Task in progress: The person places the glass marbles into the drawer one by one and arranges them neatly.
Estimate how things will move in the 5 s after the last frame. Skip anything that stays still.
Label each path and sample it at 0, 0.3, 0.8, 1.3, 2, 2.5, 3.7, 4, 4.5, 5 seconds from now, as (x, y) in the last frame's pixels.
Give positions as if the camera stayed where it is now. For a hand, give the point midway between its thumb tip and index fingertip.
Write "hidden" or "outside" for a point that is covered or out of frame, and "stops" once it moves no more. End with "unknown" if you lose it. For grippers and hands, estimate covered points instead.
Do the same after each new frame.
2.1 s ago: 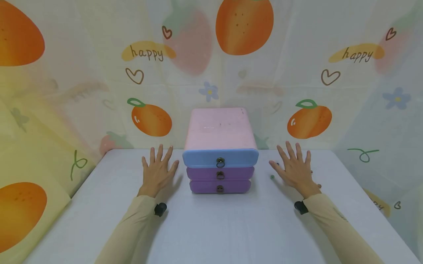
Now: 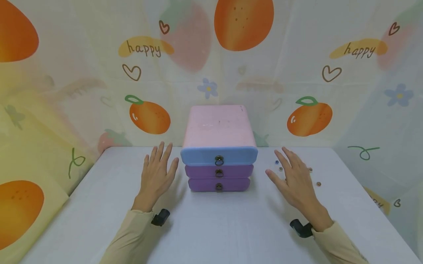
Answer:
left hand: (171, 152) (171, 150) (171, 148) (174, 146) (182, 144) (186, 146) (189, 147) (188, 147) (187, 147) (183, 146)
right hand: (267, 161) (265, 164) (261, 170) (252, 174) (236, 172) (226, 171) (215, 165) (215, 164) (217, 166) (218, 170)

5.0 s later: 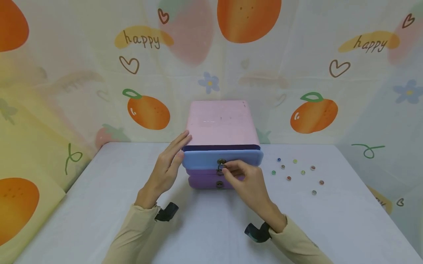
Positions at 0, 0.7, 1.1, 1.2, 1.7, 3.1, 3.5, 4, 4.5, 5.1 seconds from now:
blue plastic drawer with ring pull: (221, 156) (222, 160) (222, 163) (222, 164) (222, 167) (223, 170) stops
right hand: (219, 170) (220, 177) (220, 181) (221, 182) (221, 186) (223, 194) (223, 195) (223, 197) (224, 199) (245, 194)

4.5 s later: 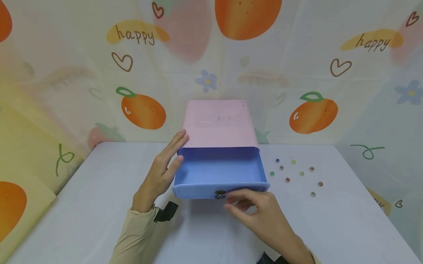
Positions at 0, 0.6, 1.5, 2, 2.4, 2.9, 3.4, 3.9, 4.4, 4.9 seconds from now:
right hand: (222, 204) (243, 199) (269, 170) (270, 163) (269, 162) (268, 162) (270, 163) (264, 170) (266, 172) (269, 173)

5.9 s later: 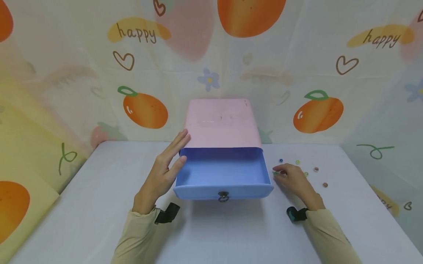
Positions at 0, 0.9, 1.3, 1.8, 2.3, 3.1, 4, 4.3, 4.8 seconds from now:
green glass marble: (275, 174) (275, 173) (274, 173) (276, 172) (276, 169) (276, 167) (275, 163) (274, 159) (270, 155)
right hand: (270, 173) (268, 176) (268, 174) (270, 172) (270, 170) (271, 168) (269, 165) (268, 162) (264, 159)

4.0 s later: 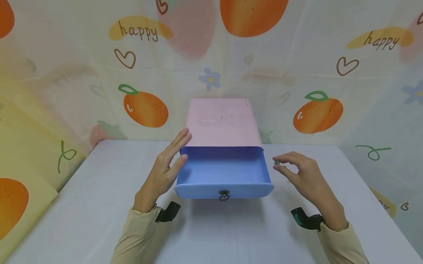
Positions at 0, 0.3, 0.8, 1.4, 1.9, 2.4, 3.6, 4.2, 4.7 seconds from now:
green glass marble: (276, 163) (275, 159) (272, 156) (258, 156) (249, 156) (244, 158) (235, 164) hidden hidden
right hand: (270, 165) (269, 162) (265, 158) (252, 159) (245, 160) (239, 161) (231, 167) (231, 166) (241, 163)

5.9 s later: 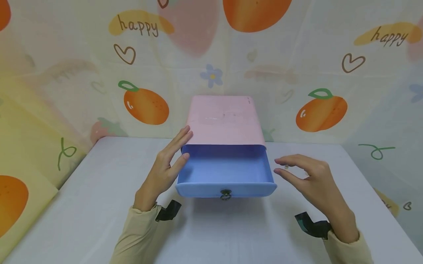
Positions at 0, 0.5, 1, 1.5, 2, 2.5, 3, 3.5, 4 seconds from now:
right hand: (273, 169) (276, 171) (280, 169) (280, 170) (280, 172) (281, 175) (283, 177) (285, 180) (285, 182)

